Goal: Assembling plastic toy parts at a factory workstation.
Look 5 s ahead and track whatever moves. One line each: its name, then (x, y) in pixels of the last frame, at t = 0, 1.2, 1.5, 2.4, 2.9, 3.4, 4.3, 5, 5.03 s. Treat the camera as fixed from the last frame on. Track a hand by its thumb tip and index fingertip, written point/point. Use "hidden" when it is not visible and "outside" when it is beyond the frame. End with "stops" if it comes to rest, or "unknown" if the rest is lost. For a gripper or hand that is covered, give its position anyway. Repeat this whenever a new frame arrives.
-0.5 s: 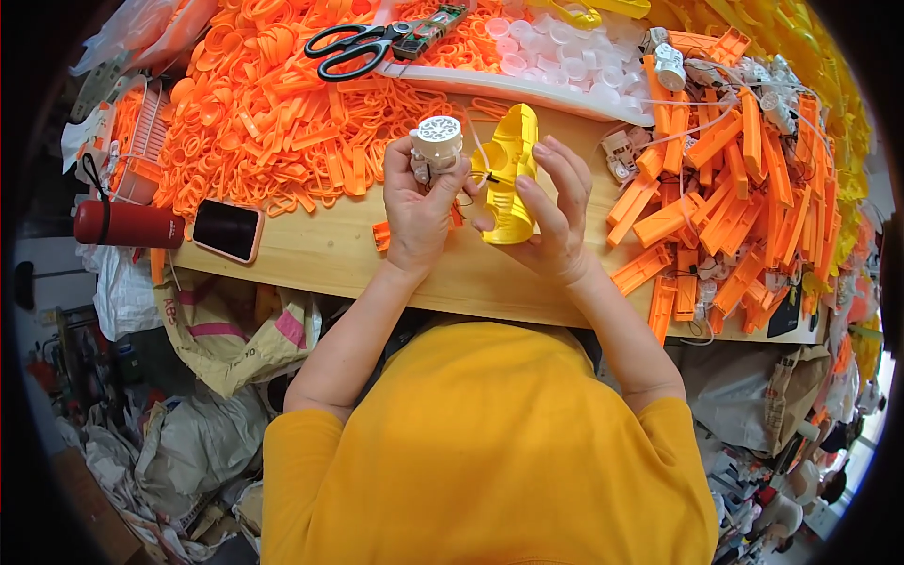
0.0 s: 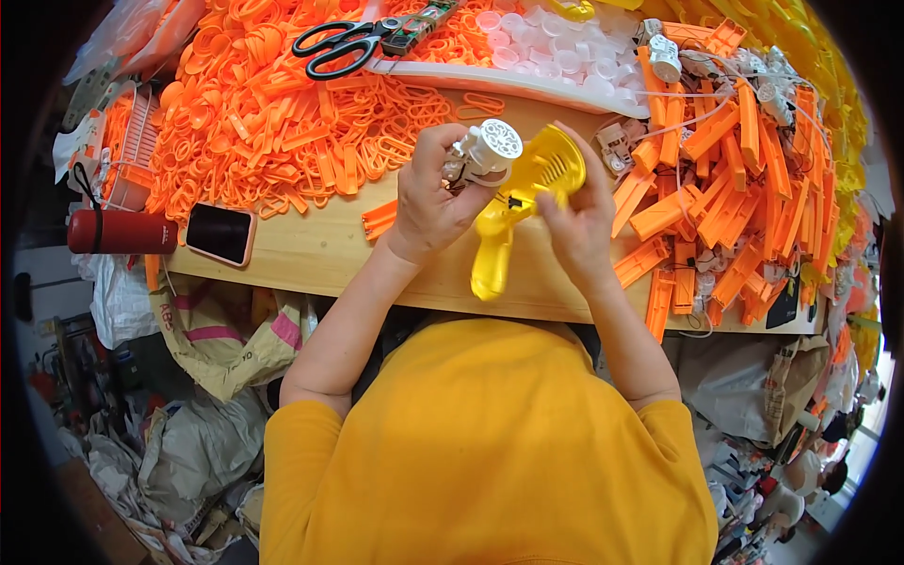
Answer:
yellow plastic toy gun shell half: (523, 195) (509, 229) (513, 228) (519, 227) (527, 225) (485, 243) (469, 170) (460, 184) (462, 185)
white motor unit with tube: (483, 150) (489, 168) (492, 172) (498, 188) (509, 192) (537, 189) (504, 186) stops
orange battery holder: (381, 219) (436, 252) (451, 248) (387, 261) (395, 261) (395, 241) (395, 201) stops
left hand: (501, 170)/(466, 136) (494, 189)/(483, 149) (493, 197)/(485, 154) (499, 217)/(494, 169) (499, 221)/(501, 170) (523, 204)/(539, 155) (485, 219)/(491, 200) (497, 239)/(490, 244) (502, 246)/(495, 250)
right hand: (527, 196)/(555, 134) (496, 217)/(526, 155) (503, 215)/(537, 151) (491, 235)/(531, 157) (472, 207)/(529, 170) (540, 194)/(565, 166) (505, 205)/(516, 190) stops

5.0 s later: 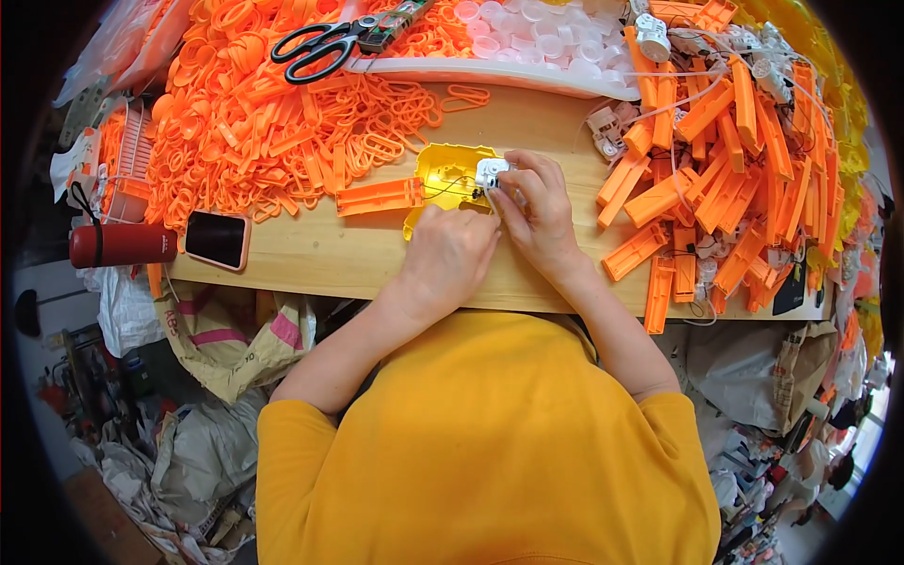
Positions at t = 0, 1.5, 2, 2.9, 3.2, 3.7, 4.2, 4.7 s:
yellow plastic toy gun shell half: (449, 178) (477, 185) (449, 186) (458, 191) (465, 196) (466, 183) (437, 173) (438, 172)
orange battery holder: (380, 196) hidden (415, 204) (437, 180) (447, 186) (451, 185) (437, 201) (440, 200)
left hand: (492, 238)/(486, 243) (464, 179)/(459, 178) (420, 206)/(408, 154) (435, 193)/(437, 157) (448, 199)/(448, 162) (454, 195)/(452, 161) (435, 22)/(436, 19) (436, 33)/(430, 34)
right hand: (497, 192)/(506, 176) (495, 194)/(505, 177) (493, 199)/(506, 185) (489, 201)/(487, 156) (488, 203)/(482, 162) stops

